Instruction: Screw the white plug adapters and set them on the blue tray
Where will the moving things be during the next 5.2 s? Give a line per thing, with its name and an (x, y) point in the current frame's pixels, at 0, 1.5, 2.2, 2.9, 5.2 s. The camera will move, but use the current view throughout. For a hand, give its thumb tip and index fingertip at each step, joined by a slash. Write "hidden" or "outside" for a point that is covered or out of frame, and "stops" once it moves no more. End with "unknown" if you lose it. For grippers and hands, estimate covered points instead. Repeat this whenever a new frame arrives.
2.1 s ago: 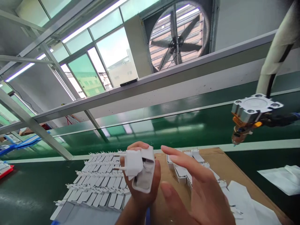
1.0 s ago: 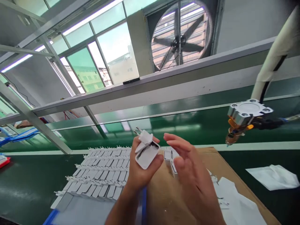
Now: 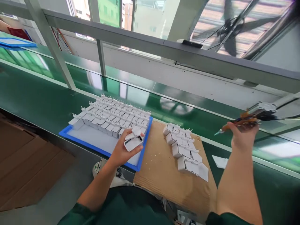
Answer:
white plug adapter: (133, 141) (146, 148) (147, 149) (146, 149) (151, 155)
orange pneumatic tool with blue tip: (244, 121) (280, 161) (274, 160) hidden hidden
left hand: (142, 146)/(137, 135) (152, 155)/(150, 143) (151, 156)/(150, 143) (151, 156)/(149, 144) (157, 161)/(152, 153)
right hand: (224, 122)/(249, 123) (196, 166)/(197, 157) (195, 165)/(195, 159) (198, 163)/(226, 142) (204, 177)/(237, 137)

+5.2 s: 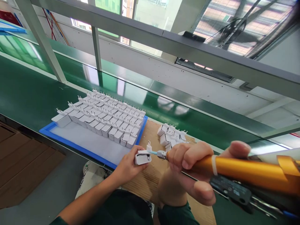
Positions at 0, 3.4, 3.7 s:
white plug adapter: (143, 157) (153, 155) (153, 155)
orange pneumatic tool with blue tip: (244, 171) (235, 170) (234, 169)
left hand: (148, 163)/(145, 154) (160, 164)/(151, 147) (160, 164)/(151, 147)
right hand: (198, 192)/(240, 145) (197, 183)/(236, 141) (202, 191)/(246, 146)

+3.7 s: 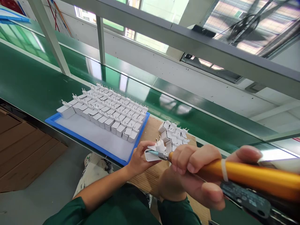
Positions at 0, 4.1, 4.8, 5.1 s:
white plug adapter: (154, 153) (121, 161) (119, 172) (119, 170)
orange pneumatic tool with blue tip: (246, 176) (181, 145) stops
left hand: (161, 162)/(153, 145) (124, 172)/(119, 149) (118, 173)/(121, 150) (120, 174)/(118, 150)
right hand: (209, 195)/(262, 152) (167, 176)/(177, 165) (131, 168)/(130, 156) (134, 177)/(130, 167)

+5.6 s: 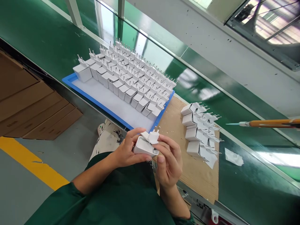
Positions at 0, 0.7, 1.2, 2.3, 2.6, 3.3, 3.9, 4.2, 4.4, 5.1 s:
white plug adapter: (146, 145) (146, 150) (144, 152) (143, 158) (144, 160) (143, 156) (153, 167) (153, 168) (154, 163) (135, 127)
left hand: (149, 160)/(143, 130) (147, 158)/(146, 127) (145, 156)/(147, 127) (145, 163)/(149, 135) (144, 165)/(148, 139) (140, 145)/(140, 140) (142, 166)/(147, 149) (145, 166)/(148, 150) (146, 165)/(148, 144) (135, 134)/(131, 123)
right hand: (160, 155)/(154, 144) (157, 143)/(159, 133) (155, 151)/(156, 145) (156, 163)/(155, 159) (155, 166)/(155, 162) (131, 173)/(150, 147) (137, 181)/(161, 151) (140, 182)/(161, 152) (143, 181)/(165, 144) (156, 157)/(166, 133)

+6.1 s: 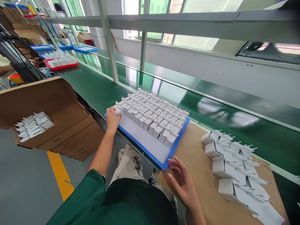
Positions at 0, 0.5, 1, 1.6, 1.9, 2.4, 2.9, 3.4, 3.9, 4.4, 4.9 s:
white plug adapter: (230, 189) (230, 189) (230, 189) (226, 196) (230, 208) (214, 186) (192, 172) (186, 170) (186, 166) (188, 166) (193, 171)
left hand: (121, 115)/(117, 111) (128, 127)/(122, 123) (216, 198)/(223, 184) (215, 202)/(222, 191) (219, 207)/(229, 202) (203, 189)/(210, 177) (194, 185)/(191, 164) (187, 180)/(183, 160) (186, 177)/(184, 158) (187, 177)/(186, 158) (190, 178)/(196, 161)
right hand: (170, 174)/(175, 158) (229, 203)/(239, 199) (246, 213)/(250, 210) (234, 216)/(239, 212) (238, 216)/(256, 206) (222, 189)/(233, 187) outside outside unknown

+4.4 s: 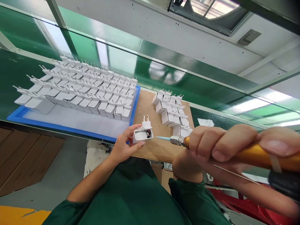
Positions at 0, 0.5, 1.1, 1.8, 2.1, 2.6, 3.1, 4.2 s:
orange pneumatic tool with blue tip: (255, 156) (275, 152) hidden hidden hidden hidden hidden hidden
white plug adapter: (143, 133) (147, 135) (149, 137) (148, 136) (148, 136) (145, 134) (152, 136) (156, 136)
left hand: (143, 142)/(141, 126) (146, 142)/(147, 125) (146, 141)/(152, 127) (146, 141)/(150, 126) (146, 141)/(150, 126) (144, 142)/(144, 128) (155, 144)/(149, 129) (160, 143)/(151, 129)
right hand: (289, 216)/(251, 149) (276, 202)/(262, 146) (268, 195)/(261, 148) (265, 196)/(258, 148) (265, 195)/(257, 151) unknown

